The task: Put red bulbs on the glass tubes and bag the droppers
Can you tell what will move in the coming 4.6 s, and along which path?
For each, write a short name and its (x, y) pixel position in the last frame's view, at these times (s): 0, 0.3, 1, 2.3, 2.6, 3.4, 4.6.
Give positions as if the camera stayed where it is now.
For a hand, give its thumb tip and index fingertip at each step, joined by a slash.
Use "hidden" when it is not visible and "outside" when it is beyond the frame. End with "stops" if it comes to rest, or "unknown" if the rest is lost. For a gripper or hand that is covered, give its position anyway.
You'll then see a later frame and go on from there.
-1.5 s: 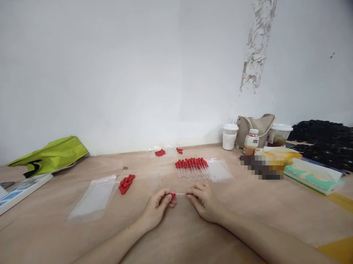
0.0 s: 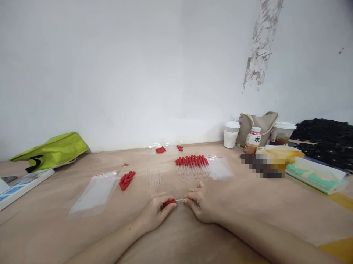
red rubber bulb: (170, 202) (170, 200) (183, 156) hidden hidden hidden hidden
clear glass tube: (183, 200) (181, 200) (185, 164) hidden hidden hidden hidden
clear glass tube: hidden hidden hidden hidden (170, 169) (185, 178) (184, 178)
pile of red rubber bulbs: (127, 180) (127, 180) (127, 180) (133, 177) (136, 177) (143, 177) (151, 176)
left hand: (175, 204)/(177, 207) (174, 202)/(178, 204) (168, 198)/(167, 202) (137, 175)/(137, 170) (140, 174)/(142, 175) (147, 176)/(149, 174) (155, 174)/(153, 169)
right hand: (186, 201)/(188, 207) (184, 200)/(185, 206) (186, 163)/(188, 170) (161, 178)/(163, 171) (171, 175)/(172, 168) (187, 184)/(185, 181) (187, 183)/(185, 182)

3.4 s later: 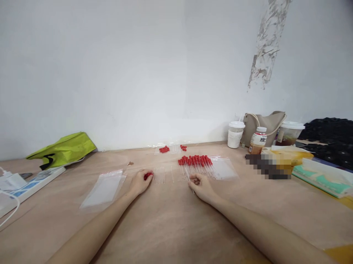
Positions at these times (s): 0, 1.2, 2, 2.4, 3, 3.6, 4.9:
red rubber bulb: hidden hidden hidden (163, 194) (169, 195) (168, 199) (168, 201)
clear glass tube: (188, 177) (187, 177) (192, 177) (183, 183) (182, 194) (181, 198) (179, 200)
pile of red rubber bulbs: (148, 175) (156, 174) (163, 175) (152, 178) stops
left hand: (152, 175)/(153, 173) (159, 172)/(157, 168) (166, 175)/(168, 170) (172, 198)/(169, 196) (169, 195)/(171, 187) (171, 199)/(174, 201) (171, 205)/(174, 199)
right hand: (191, 183)/(189, 180) (190, 182)/(189, 181) (194, 175)/(191, 173) (191, 186)/(187, 188) (189, 197)/(186, 199) (187, 198)/(181, 200) (186, 201)/(184, 204)

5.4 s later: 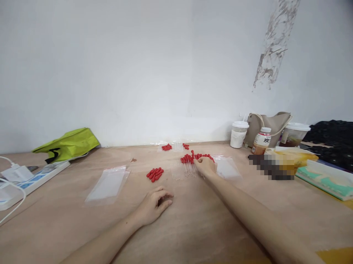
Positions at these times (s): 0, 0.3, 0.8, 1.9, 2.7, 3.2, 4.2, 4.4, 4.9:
red rubber bulb: hidden hidden hidden hidden (170, 193) (172, 194) (172, 204) (173, 204) (181, 175)
clear glass tube: hidden hidden hidden (198, 177) (191, 185) (186, 193) (184, 203) (185, 202) (190, 185)
left hand: (171, 201)/(175, 198) (171, 201)/(175, 199) (170, 201)/(175, 199) (153, 168)/(150, 172) (174, 194)/(175, 196) (175, 196)/(177, 197) (178, 205)/(178, 209) (178, 204)/(180, 206) (167, 191)/(170, 181)
right hand: (196, 159)/(197, 166) (192, 161)/(195, 168) (184, 170)/(186, 170) (200, 180)/(202, 184) (196, 187)/(193, 189) (192, 195)/(189, 198) (189, 201)/(191, 208) (189, 201)/(191, 208) (195, 187)/(194, 191)

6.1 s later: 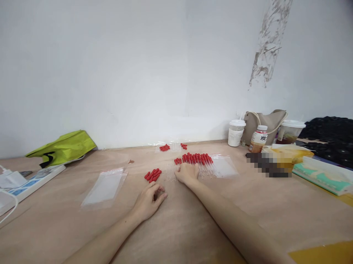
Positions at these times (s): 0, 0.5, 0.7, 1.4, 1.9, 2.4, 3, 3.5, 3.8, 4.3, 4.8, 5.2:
red rubber bulb: hidden hidden hidden (174, 195) (172, 195) (173, 200) (174, 200) (190, 162) (180, 158) hidden hidden hidden
clear glass tube: hidden hidden (185, 166) (189, 190) (185, 194) (184, 196) (184, 200) (195, 171) (182, 165) hidden hidden hidden
left hand: (166, 193)/(164, 193) (147, 172)/(145, 175) (148, 171)/(143, 178) (174, 194)/(178, 196) (175, 196)/(178, 198) (177, 201)/(179, 205) (177, 201)/(180, 202) (170, 197)/(172, 197) (169, 198)/(172, 198) (170, 198)/(172, 198) (170, 199)/(172, 199) (151, 174)/(149, 179)
right hand: (178, 170)/(180, 172) (177, 171)/(179, 173) (188, 172)/(188, 173) (196, 192)/(191, 193) (192, 195)/(187, 196) (190, 196)/(187, 199) (189, 199)/(190, 205) (197, 173)/(199, 179) (183, 163)/(183, 169) (180, 165)/(182, 170) (173, 166)/(176, 171) (198, 188)/(195, 189)

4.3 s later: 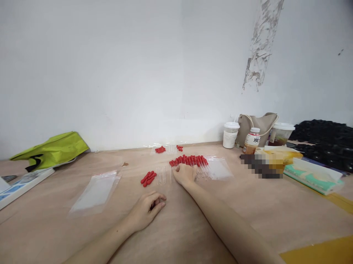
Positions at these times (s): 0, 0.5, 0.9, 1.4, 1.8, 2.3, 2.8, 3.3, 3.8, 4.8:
red rubber bulb: hidden hidden hidden (135, 179) (159, 201) (167, 200) (167, 204) (166, 211) (168, 205) (172, 159)
clear glass tube: hidden hidden (185, 189) (187, 189) (188, 189) (181, 199) (179, 203) (180, 207) (178, 204) (174, 168)
left hand: (164, 202)/(166, 202) (164, 203)/(166, 203) (145, 178)/(144, 182) (142, 178)/(141, 181) (162, 199)/(165, 196) (170, 200)/(171, 202) (170, 204)/(173, 208) (173, 210)/(174, 213) (172, 207)/(175, 208) (147, 187)/(143, 184)
right hand: (175, 168)/(178, 172) (168, 168)/(171, 173) (193, 191)/(190, 192) (194, 192)/(189, 191) (196, 190)/(191, 192) (189, 200)/(186, 202) (187, 203)/(185, 207) (187, 205)/(186, 210) (183, 204)/(184, 210) (175, 165)/(176, 171)

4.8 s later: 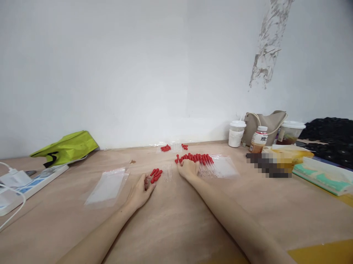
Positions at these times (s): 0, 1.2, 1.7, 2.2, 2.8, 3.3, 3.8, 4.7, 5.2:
red rubber bulb: (178, 157) hidden (170, 164) stops
clear glass tube: (180, 165) hidden hidden (172, 173) (172, 173) (172, 173) (172, 173) (172, 173) hidden
red rubber bulb: hidden (150, 179) (164, 184) (172, 191) (175, 198) (174, 200) (174, 197) (181, 158) hidden
clear glass tube: hidden hidden (188, 173) (185, 191) (185, 196) (185, 197) (183, 197) (183, 164) hidden
left hand: (154, 183)/(150, 181) (152, 181)/(150, 178) (163, 184)/(164, 183) (175, 193)/(175, 194) (178, 198)/(180, 203) (179, 201)/(179, 206) (176, 200)/(181, 198) (157, 183)/(158, 179) (156, 184)/(159, 179)
right hand: (180, 163)/(182, 168) (173, 172)/(172, 172) (192, 175)/(189, 174) (192, 193)/(187, 194) (192, 193)/(185, 195) (194, 197)/(189, 200) (188, 199)/(188, 205) (182, 164)/(184, 168) (171, 170)/(172, 170)

